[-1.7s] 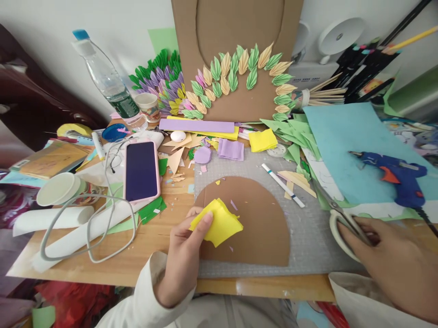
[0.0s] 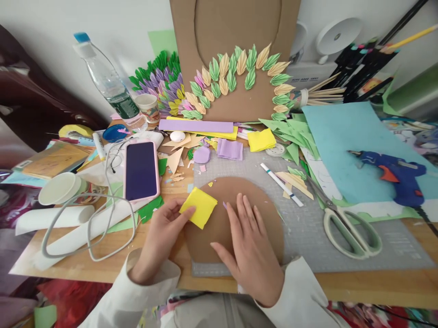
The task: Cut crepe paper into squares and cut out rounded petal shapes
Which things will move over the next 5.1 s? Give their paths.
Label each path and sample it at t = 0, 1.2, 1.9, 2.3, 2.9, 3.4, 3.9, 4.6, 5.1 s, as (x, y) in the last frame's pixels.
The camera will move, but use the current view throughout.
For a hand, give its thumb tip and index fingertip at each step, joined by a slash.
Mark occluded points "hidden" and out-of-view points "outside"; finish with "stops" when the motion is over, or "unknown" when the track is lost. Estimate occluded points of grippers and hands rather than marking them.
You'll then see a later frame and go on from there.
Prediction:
stack of yellow crepe paper squares: (199, 208) (224, 224) (232, 215) (233, 213) (233, 214) (231, 217) (231, 217) (230, 210) (229, 209)
white marker pen with teal band: (280, 183) (280, 183) (280, 183) (275, 177) (320, 211) (334, 323) (374, 260) (277, 197) (260, 211)
white marker cap: (298, 201) (298, 201) (298, 201) (285, 199) (262, 195) (246, 281) (182, 249) hidden hidden
left hand: (197, 206)/(195, 202) (218, 220)/(214, 223) (228, 250)/(236, 224) (226, 269)/(237, 224) (240, 251)/(237, 218) (265, 293)/(232, 284) (189, 256)/(190, 262) (227, 242)/(233, 228) (225, 241)/(233, 232)
right hand: (215, 240)/(225, 204) (244, 224)/(242, 209) (235, 200)/(238, 206) (271, 181)/(274, 182) (291, 203)/(309, 206) (262, 287)/(280, 291) (319, 220)/(304, 224) (264, 189)/(250, 187) (238, 205)/(242, 206)

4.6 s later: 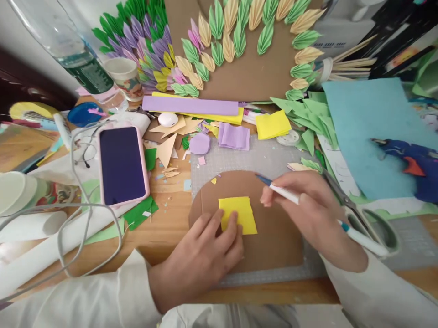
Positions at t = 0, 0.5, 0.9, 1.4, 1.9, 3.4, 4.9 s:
white marker pen with teal band: (322, 215) (283, 224) (274, 224) (272, 227) (274, 223) (272, 224) (279, 225)
right hand: (291, 196)/(269, 192) (247, 209)/(253, 211) (245, 209)/(247, 213) (243, 213)/(246, 218) (245, 210)/(248, 213) (246, 212)/(248, 215) (247, 214)/(250, 215)

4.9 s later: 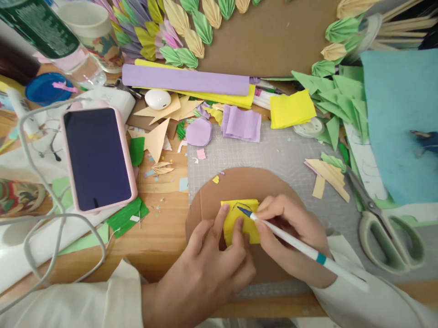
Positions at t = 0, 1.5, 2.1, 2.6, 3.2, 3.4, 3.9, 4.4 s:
white marker pen with teal band: (301, 246) (302, 229) (312, 253) (292, 242) (291, 243) (292, 241) (288, 247) (290, 238)
left hand: (236, 261)/(243, 244) (234, 259)/(243, 246) (240, 272)/(255, 244) (237, 271)/(254, 242) (236, 273)/(258, 244) stops
right hand: (256, 222)/(262, 227) (261, 204)/(260, 203) (262, 224)/(263, 223) (253, 223)/(259, 229) (251, 226)/(255, 233) (253, 226)/(257, 234) (250, 233)/(255, 243) (252, 227)/(258, 237)

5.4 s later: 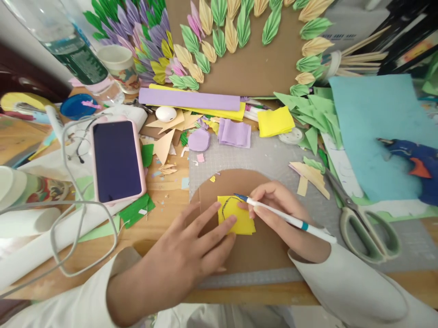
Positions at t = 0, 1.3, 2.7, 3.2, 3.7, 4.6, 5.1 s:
stack of yellow crepe paper squares: (236, 215) (235, 212) (237, 204) stops
white marker pen with teal band: (287, 218) (304, 233) (300, 231) (283, 236) (273, 235) (281, 234) (288, 232)
left hand: (217, 257)/(235, 237) (228, 237)/(240, 221) (219, 245)/(230, 229) (213, 235)/(225, 218) (207, 237)/(227, 225) stops
right hand: (255, 204)/(254, 203) (262, 224)/(275, 229) (265, 218)/(262, 209) (255, 224)/(252, 219) (243, 223)/(245, 225) (252, 229)/(255, 232) (257, 227)/(263, 230)

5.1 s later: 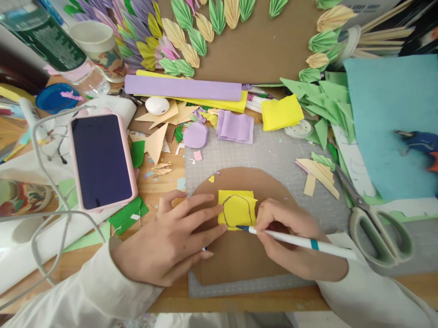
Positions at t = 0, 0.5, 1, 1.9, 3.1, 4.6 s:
stack of yellow crepe paper squares: (237, 210) (238, 210) (242, 213) (241, 211) (254, 229) (235, 215)
white marker pen with teal band: (297, 241) (317, 227) (308, 221) (316, 248) (316, 269) (169, 159)
white marker cap: (205, 248) (205, 248) (219, 254) (224, 244) hidden (161, 182)
left hand: (208, 246)/(229, 230) (205, 246)/(229, 231) (222, 254)/(243, 231) (227, 247)/(245, 226) unknown
right hand: (262, 233)/(269, 238) (270, 220)/(284, 229) (270, 207)/(268, 202) (270, 235)/(282, 238) (307, 294)/(295, 291) (245, 194)/(249, 198)

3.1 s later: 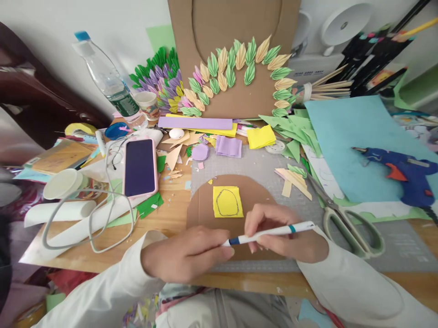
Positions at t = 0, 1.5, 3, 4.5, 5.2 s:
stack of yellow crepe paper squares: (228, 201) (219, 197) (223, 210) stops
white marker pen with teal band: (271, 232) (182, 167) stops
right hand: (255, 237)/(251, 238) (231, 189)/(234, 192) (234, 203)/(235, 206) (245, 194)/(239, 195) (235, 201)/(238, 204)

